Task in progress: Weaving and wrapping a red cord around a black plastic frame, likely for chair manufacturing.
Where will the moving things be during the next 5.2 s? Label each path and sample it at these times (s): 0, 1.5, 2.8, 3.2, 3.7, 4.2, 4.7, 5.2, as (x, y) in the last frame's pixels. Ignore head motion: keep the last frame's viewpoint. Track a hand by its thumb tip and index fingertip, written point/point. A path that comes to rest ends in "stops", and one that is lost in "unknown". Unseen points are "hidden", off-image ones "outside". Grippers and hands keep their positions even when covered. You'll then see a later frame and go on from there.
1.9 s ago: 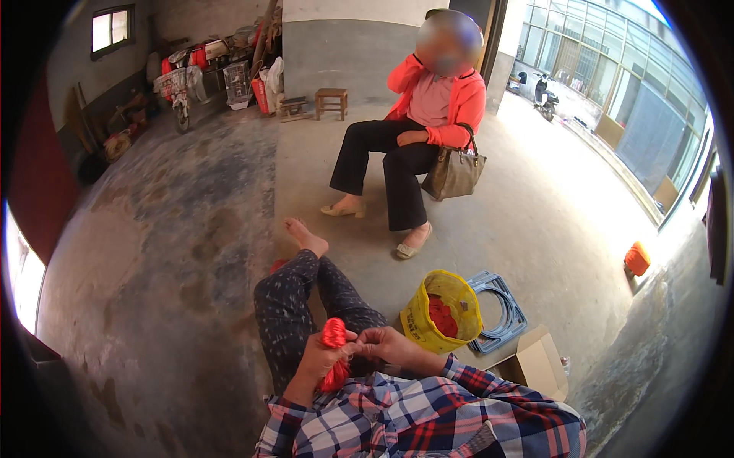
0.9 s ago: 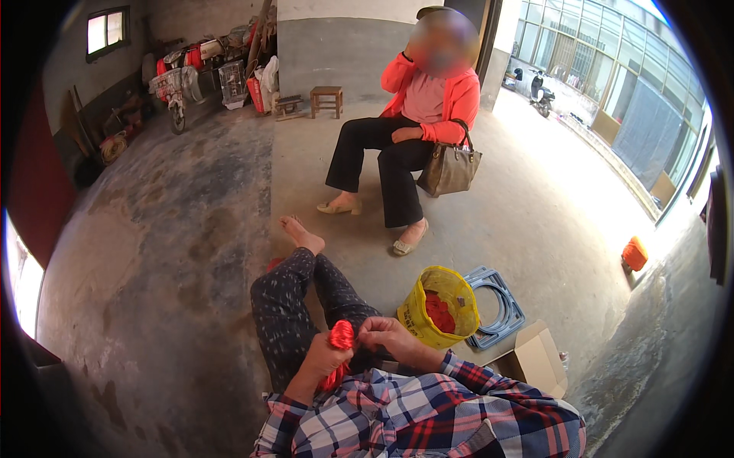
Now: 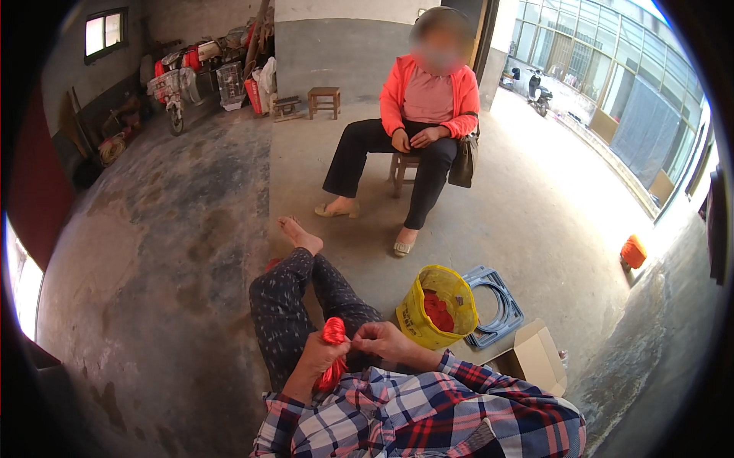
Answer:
red cord bundle: (333, 349) (329, 344) (344, 341) (336, 344) (337, 346) (348, 346) (333, 343) (344, 348)
thin rubber band: hidden hidden (352, 346) (349, 338) (358, 330) (370, 336) (352, 332) (367, 335)
left hand: (348, 344)/(347, 340) (347, 337)/(344, 338) (352, 344)/(351, 330) (356, 335)/(350, 322) (355, 336)/(349, 325) (364, 342)/(360, 328) (340, 327)/(341, 321) (355, 340)/(355, 331)
right hand: (355, 343)/(355, 344) (355, 364)/(340, 358) (356, 347)/(344, 320) (358, 341)/(357, 330) (369, 326)/(373, 331) (366, 311)/(371, 314) (369, 337)/(374, 331) (365, 316)/(371, 324)

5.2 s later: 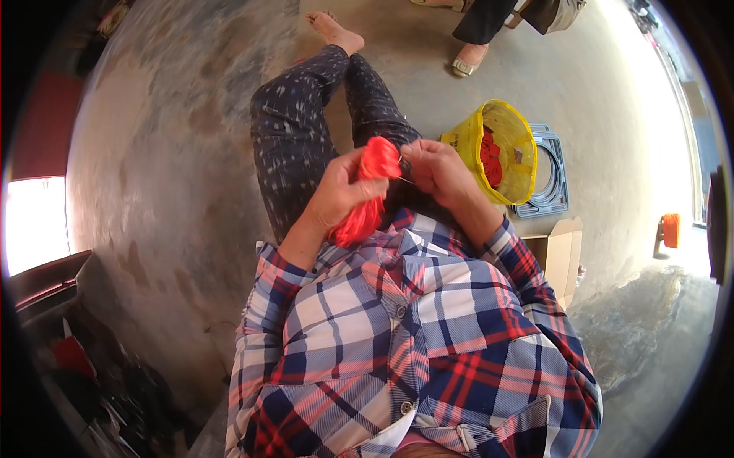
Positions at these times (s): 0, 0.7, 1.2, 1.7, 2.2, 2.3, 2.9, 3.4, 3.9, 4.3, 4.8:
red cord bundle: (368, 189) (353, 178) (378, 208) (407, 114) (512, 84) (510, 106) (466, 138) (391, 207) (366, 219) (357, 226) (384, 207)
thin rubber band: (403, 172) (376, 158) hidden hidden hidden hidden hidden (381, 168) hidden hidden hidden
left hand: (386, 182)/(389, 166) (363, 155)/(370, 143) (392, 204)/(388, 183) (408, 81)/(418, 78) (364, 98)/(366, 108) (356, 104)/(352, 110) (301, 117)/(298, 121) (307, 103)/(304, 110) (305, 101)/(301, 105) (320, 100)/(318, 102) (349, 118)/(344, 123)
right hand: (406, 145)/(412, 157) (395, 182)/(402, 184) (389, 166)/(395, 176) (409, 72)/(390, 67) (556, 61)/(533, 47) (547, 81)/(529, 74) (477, 104)/(466, 103) (383, 185)/(389, 155) (363, 230)/(355, 181) (359, 230)/(362, 211) (406, 125)/(407, 97)

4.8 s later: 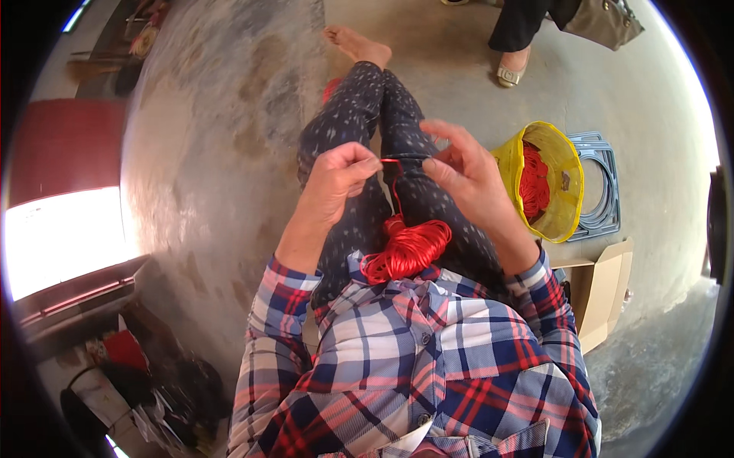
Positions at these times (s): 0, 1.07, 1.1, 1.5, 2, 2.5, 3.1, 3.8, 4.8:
left hand: (376, 161)/(374, 165) (374, 154)/(372, 160) (377, 154)/(375, 160) (391, 145)/(389, 153) (385, 144)/(390, 136) (415, 158)/(418, 147) (402, 139)/(414, 139) (392, 176)/(411, 176) (357, 152)/(347, 111)
right hand: (429, 167)/(430, 136) (418, 157)/(417, 147) (412, 158)/(411, 147) (409, 163)/(408, 162) (428, 161)/(429, 168) (432, 161)/(433, 168) (416, 183)/(415, 192) (426, 163)/(425, 172) (409, 230)/(401, 195)

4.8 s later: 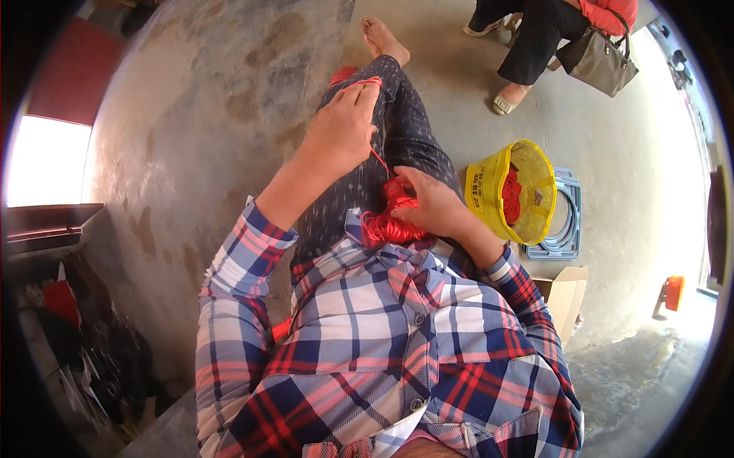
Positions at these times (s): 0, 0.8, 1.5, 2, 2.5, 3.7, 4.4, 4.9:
red cord bundle: (393, 215) (423, 157) (430, 167) (402, 176) stops
left hand: (371, 125)/(375, 82) (367, 67)/(436, 103) (372, 100)/(420, 126) (374, 136)/(404, 155) (379, 136)/(402, 153) (377, 140)/(401, 149) (376, 130)/(400, 140) (365, 147)/(388, 155)
right hand: (398, 214)/(397, 179) (448, 151)/(438, 123) (455, 168)/(445, 147) (440, 163)/(429, 145) (416, 159)/(408, 148) (407, 166)/(401, 154) (419, 154)/(410, 141) (412, 163)/(409, 154)

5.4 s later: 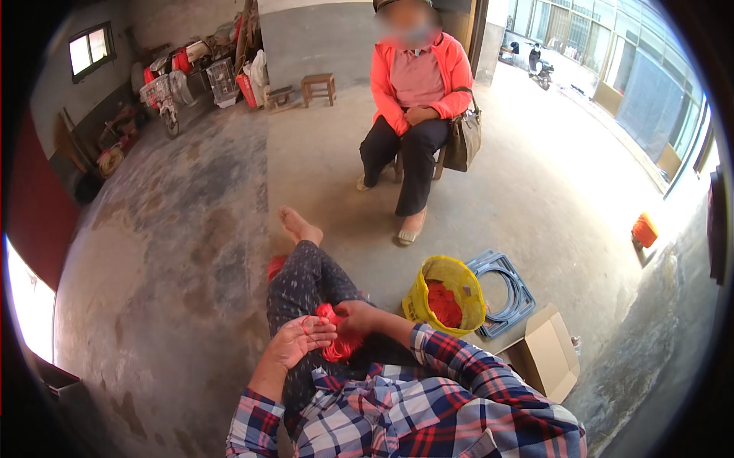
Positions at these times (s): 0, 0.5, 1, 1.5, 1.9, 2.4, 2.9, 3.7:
red cord bundle: (336, 335) (373, 170) (388, 170) (398, 169) (420, 173) (428, 177) (425, 185) (385, 191)
left hand: (307, 319)/(325, 321) (268, 264)/(296, 257) (252, 149)/(252, 107) outside (372, 5)/outside (317, 33)/outside (292, 90)/(311, 35) (227, 105)/(223, 96)
right hand: (339, 327)/(335, 314) (388, 162)/(382, 141) (403, 166)/(399, 140) (412, 155)/(400, 145) (429, 158)/(420, 151) (432, 160)/(422, 150) (432, 169)/(421, 159) (402, 177)/(397, 158)

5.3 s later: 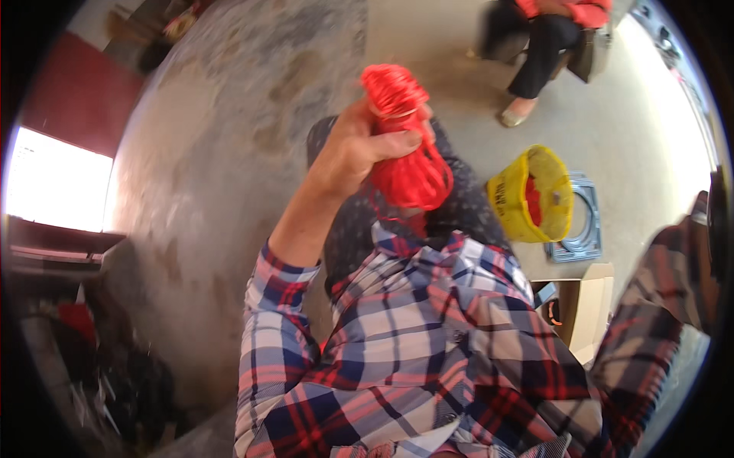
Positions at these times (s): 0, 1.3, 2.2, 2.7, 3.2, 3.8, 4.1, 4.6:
red cord bundle: (405, 140) (430, 174) (582, 179) (467, 203) (481, 200) (451, 205) (464, 204) (477, 195)
thin rubber band: (397, 112) (425, 149) hidden hidden hidden hidden hidden hidden
dark plastic frame with round opening: (577, 218) (577, 218) (577, 218) (577, 218) (577, 218) (577, 218) (565, 209) (575, 203)
left hand: (457, 143)/(459, 116) (446, 167)/(417, 117) (420, 173)/(416, 154) (479, 220)/(477, 200) (493, 212)/(489, 188) (464, 220)/(450, 186) (481, 224)/(460, 188) (493, 215)/(474, 177)
right hand: (657, 319)/(658, 306) (594, 126)/(557, 88) (605, 149)/(593, 139) (540, 200)/(536, 166) (542, 251)/(540, 251) (521, 223)/(533, 221) (520, 231)/(521, 229) (546, 229)/(553, 227)

